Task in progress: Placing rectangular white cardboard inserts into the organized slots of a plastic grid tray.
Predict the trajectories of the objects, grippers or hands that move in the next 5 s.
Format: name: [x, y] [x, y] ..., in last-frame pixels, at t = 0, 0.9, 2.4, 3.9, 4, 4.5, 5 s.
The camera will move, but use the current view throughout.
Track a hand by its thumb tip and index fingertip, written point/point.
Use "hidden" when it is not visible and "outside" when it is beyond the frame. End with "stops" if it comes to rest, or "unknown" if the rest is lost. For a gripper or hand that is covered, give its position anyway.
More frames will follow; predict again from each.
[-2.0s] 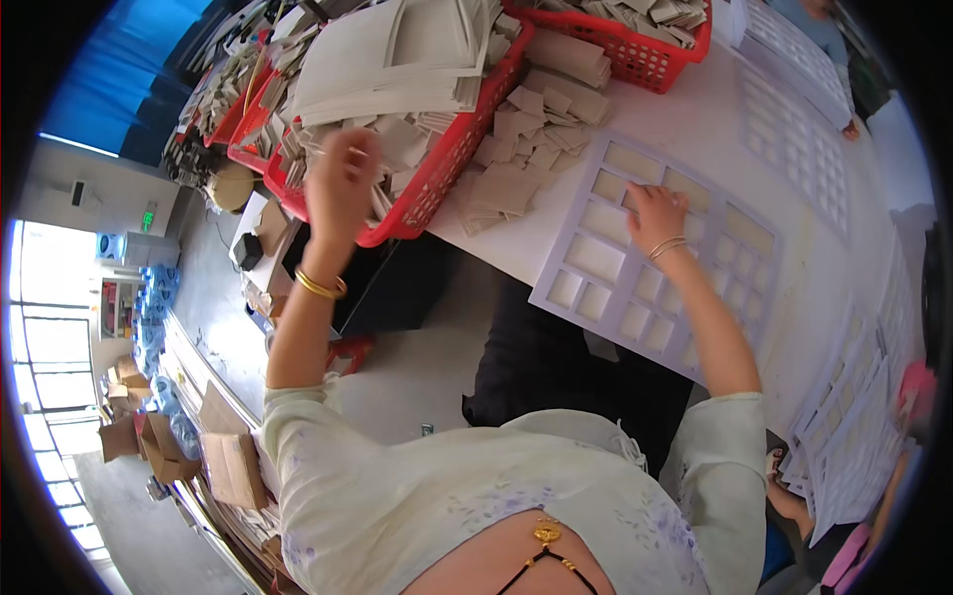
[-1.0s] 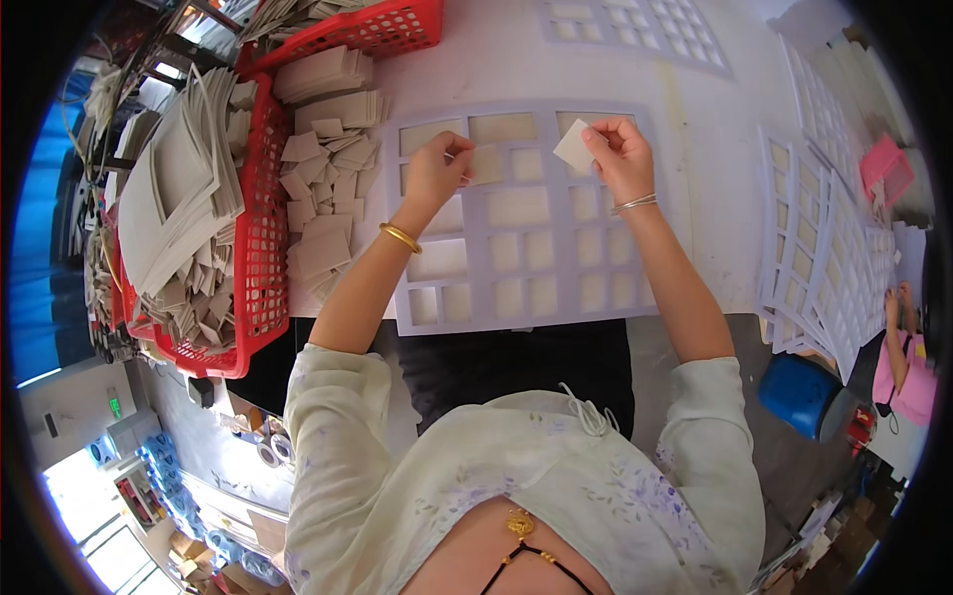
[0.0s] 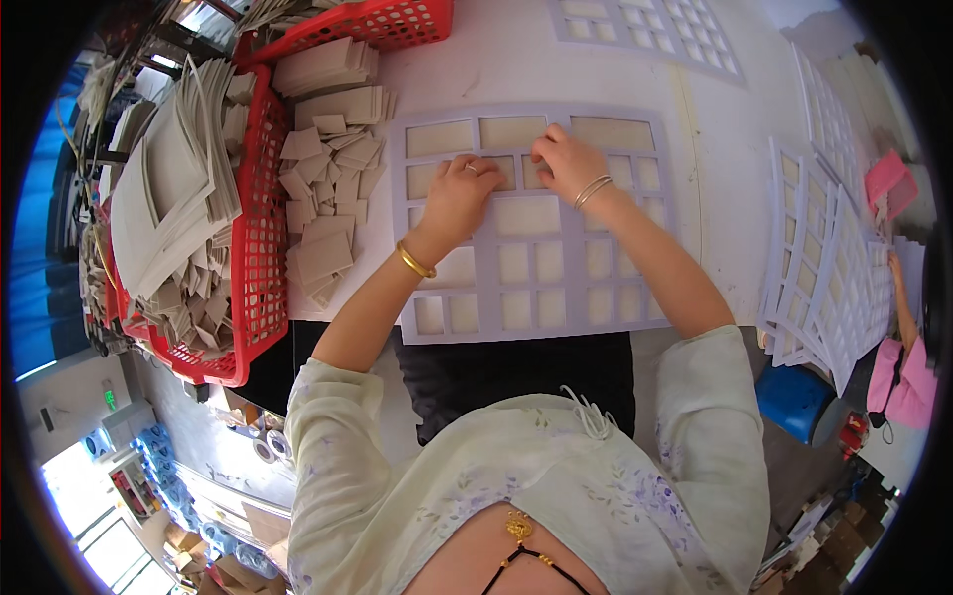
rectangular cardboard insert: hidden [308, 293] [448, 264] stops
rectangular cardboard insert: hidden hidden [472, 183] [434, 217] [426, 222] [444, 218] [444, 218]
small cardboard insert: hidden hidden hidden hidden hidden [376, 199] [472, 234]
left hand: [487, 187]/[500, 182] [319, 303]/[316, 295] [431, 286]/[420, 245] [414, 241]/[413, 225] [381, 223]/[380, 210] [352, 193]/[338, 182] [375, 191]/[352, 186]
right hand: [544, 167]/[542, 162] [416, 228]/[398, 191] [493, 211]/[497, 177] [466, 228]/[471, 214] [417, 219]/[419, 200] [379, 214]/[383, 205] [482, 239]/[490, 236]

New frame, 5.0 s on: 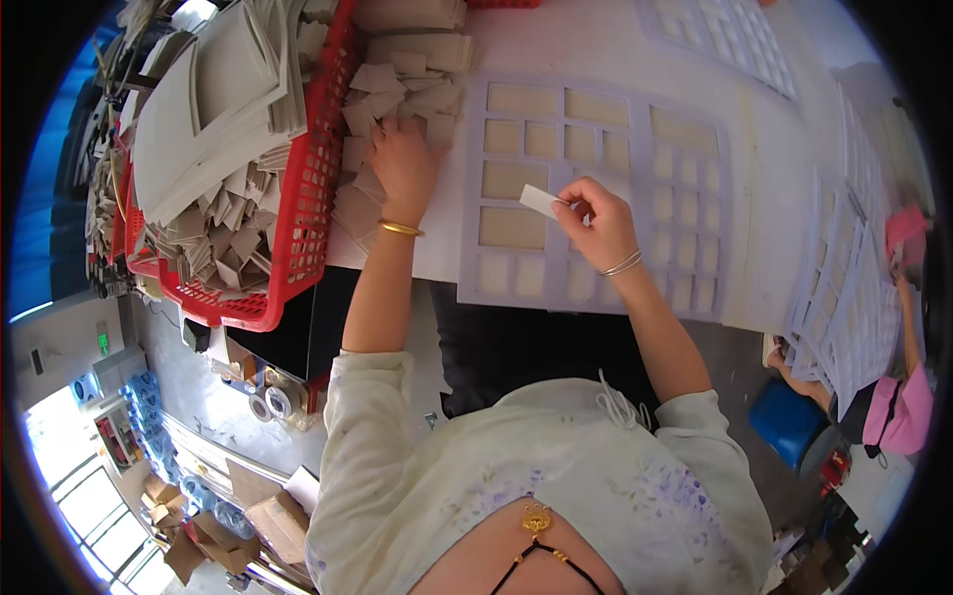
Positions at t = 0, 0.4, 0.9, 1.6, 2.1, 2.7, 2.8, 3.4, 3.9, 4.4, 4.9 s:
lavender plastic grid tray: [596, 196] [596, 196] [596, 196] [596, 196] [596, 196] [611, 197] [627, 205] [832, 279] [851, 299] stops
lavender plastic grid tray: [722, 33] [722, 33] [722, 33] [722, 33] [722, 33] [722, 33] [722, 33] [722, 33] [722, 33] outside [729, 119]
small cardboard insert: [541, 201] [533, 270] [524, 270] [522, 269] [522, 266] [523, 264] [523, 264] [523, 264] hidden hidden hidden
small cardboard insert: hidden [434, 153] [461, 258] [489, 270] [488, 266] [488, 262] [488, 262] [488, 262] hidden hidden hidden
left hand: [439, 142]/[416, 133] [442, 163]/[435, 151] [466, 258]/[478, 243] [487, 262]/[495, 253] [472, 284]/[492, 271] [472, 278]/[459, 251] [471, 282]/[460, 254] [559, 284]/[569, 254] [627, 93]/[614, 58] [638, 57]/[616, 21] [567, 158]/[548, 143]
right hand: [556, 205]/[565, 204] [550, 264]/[554, 258] [526, 255]/[521, 252] [530, 271]/[528, 259] [548, 288]/[531, 269] [715, 309]/[727, 297] [732, 305]/[731, 292] [883, 381]/[875, 379] [810, 138]/[825, 136] [783, 118]/[791, 128] [766, 262]/[776, 256]

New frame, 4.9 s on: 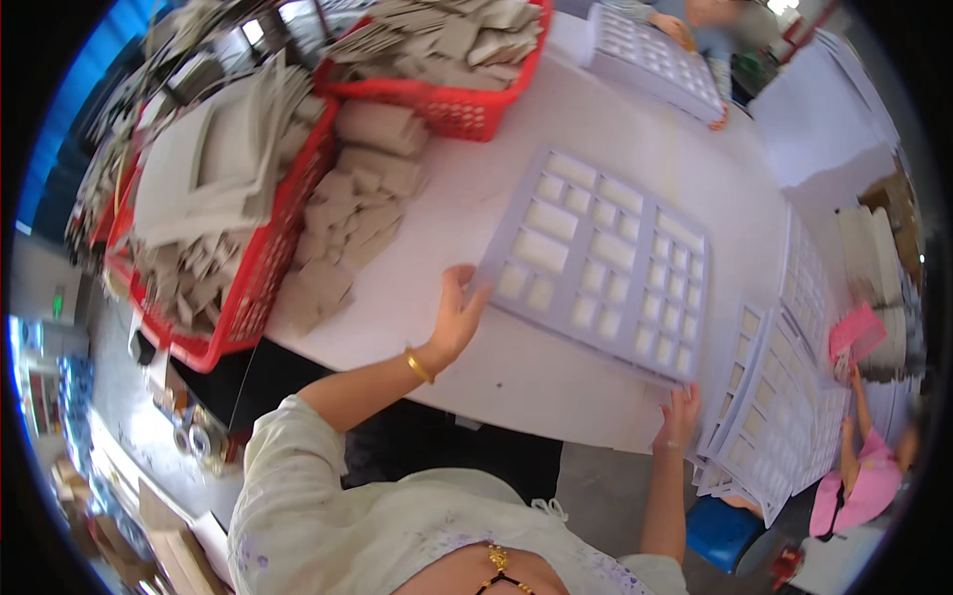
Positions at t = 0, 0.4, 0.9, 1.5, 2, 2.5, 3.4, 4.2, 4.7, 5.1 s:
lavender plastic grid tray: [608, 265] [501, 341] [474, 337] [467, 327] [505, 331] [519, 337] [511, 329] stops
long cardboard insert: hidden hidden hidden [393, 165] [598, 254] [608, 270] [616, 273] stops
rectangular cardboard insert: hidden hidden hidden hidden hidden hidden hidden [445, 21] [451, 212] [457, 232]
rectangular cardboard insert: hidden hidden hidden hidden hidden hidden [467, 73] [493, 51] [533, 217] [528, 245]
left hand: [482, 288]/[470, 272] [378, 369]/[363, 350] [394, 338]/[388, 311] [389, 352]/[390, 329] [387, 344]/[384, 317] [391, 342]/[386, 316] [417, 95]/[416, 89] [434, 37]/[426, 31] [424, 199]/[430, 189] [437, 214]/[442, 209]
right hand: [676, 389]/[690, 383] [628, 447]/[652, 426] [469, 218]/[467, 184] [426, 185]/[432, 156] [631, 278]/[637, 248] [638, 289]/[637, 265] [499, 89]/[498, 70] [503, 55]/[512, 56] [556, 226]/[561, 202] [550, 255]/[554, 235]

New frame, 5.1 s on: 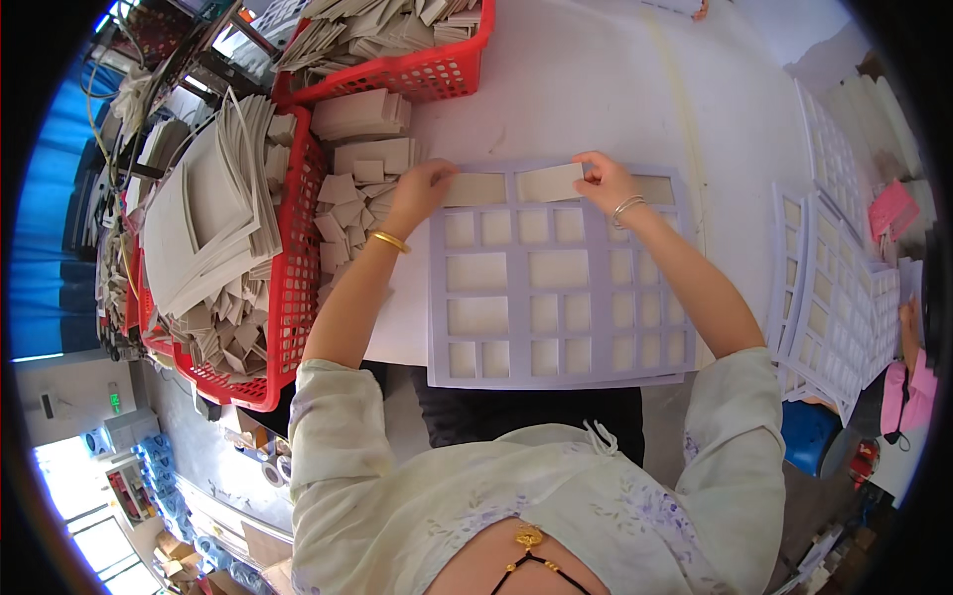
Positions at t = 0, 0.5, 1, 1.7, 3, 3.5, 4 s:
small square cardboard insert: hidden hidden hidden hidden [238, 339] [382, 294] [458, 219]
small square cardboard insert: hidden hidden hidden hidden [292, 310] [552, 208] [513, 214]
left hand: [448, 177]/[452, 171] [449, 188]/[447, 174] [469, 205]/[472, 202] [297, 319]/[292, 311] [233, 334]/[228, 323] [352, 297]/[340, 280] [445, 209]/[447, 202]
right hand: [575, 185]/[574, 164] [568, 189]/[568, 163] [570, 198]/[561, 190] [568, 189]/[571, 182] [309, 283]/[294, 281] [565, 200]/[565, 185] [524, 205]/[519, 194]

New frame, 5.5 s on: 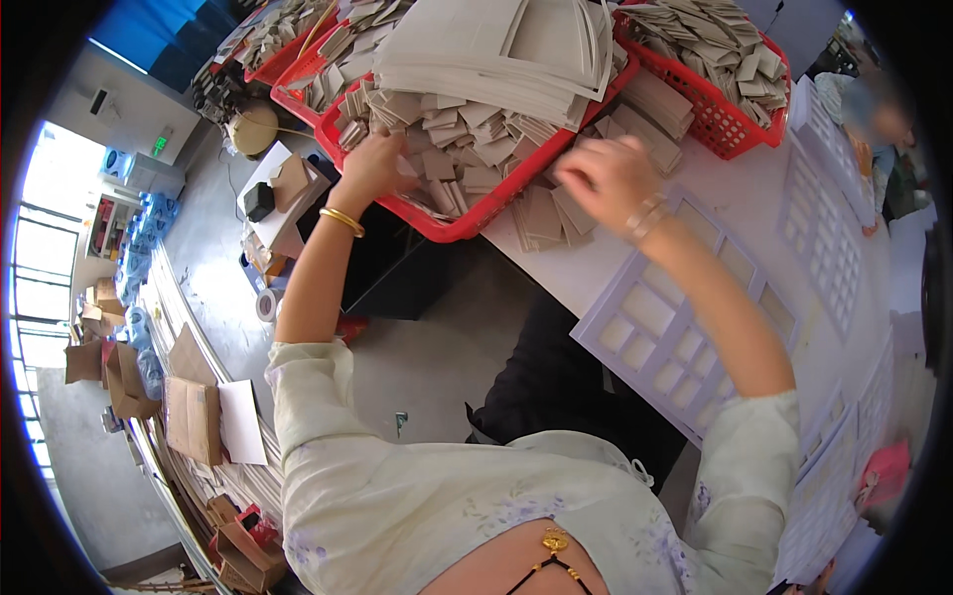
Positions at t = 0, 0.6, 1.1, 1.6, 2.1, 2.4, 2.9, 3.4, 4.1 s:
small square cardboard insert: hidden [417, 153] [397, 129] [680, 260] [702, 272] [697, 277] [702, 279] [715, 279] [715, 279]
small square cardboard insert: hidden [450, 143] [710, 237] [728, 296] [723, 296] [723, 297] [720, 296] [726, 297] [732, 299]
left hand: [414, 170]/[401, 147] [405, 152]/[402, 140] [381, 133]/[378, 119] [662, 244]/[675, 228] [704, 257]/[708, 252] [704, 263]/[707, 260] [691, 274]/[694, 275] [635, 288]/[657, 283] [535, 259]/[546, 234]
right hand: [564, 177]/[569, 173] [467, 150]/[460, 135] [721, 241]/[720, 229] [738, 293]/[736, 284] [724, 296]/[728, 288] [721, 301]/[727, 294] [721, 301]/[721, 301] [727, 297]/[729, 297] [601, 230]/[599, 206]

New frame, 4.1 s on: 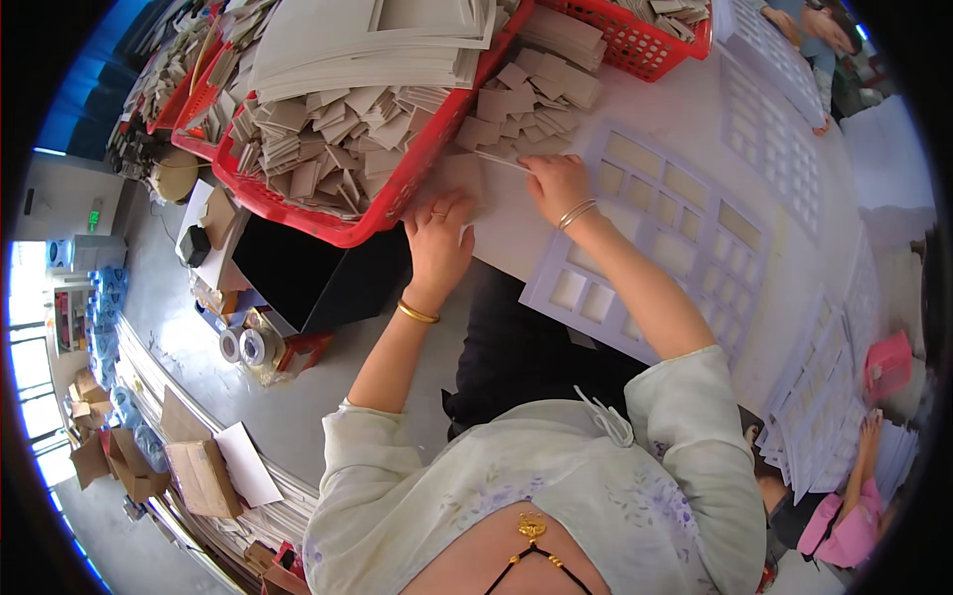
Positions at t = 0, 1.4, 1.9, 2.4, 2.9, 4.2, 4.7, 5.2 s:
rectangular cardboard insert: [456, 178] [594, 257] stops
rectangular cardboard insert: [500, 159] [652, 221] [606, 216] stops
small cardboard insert: hidden hidden hidden hidden hidden [556, 121] [618, 209] [597, 303]
small cardboard insert: hidden hidden hidden hidden hidden hidden [526, 92] [563, 274]
left hand: [467, 230]/[471, 202] [571, 240]/[578, 228] [561, 265]/[571, 259] [575, 242]/[588, 222] [569, 238]/[586, 227] [504, 90]/[510, 82] [524, 82]/[529, 72] [552, 268]/[566, 250]
right hand: [531, 182]/[523, 158] [664, 228]/[666, 217] [618, 217]/[618, 206] [614, 220]/[601, 203] [638, 237]/[625, 217] [565, 138]/[573, 131] [626, 230]/[634, 221] [615, 316]/[614, 303]

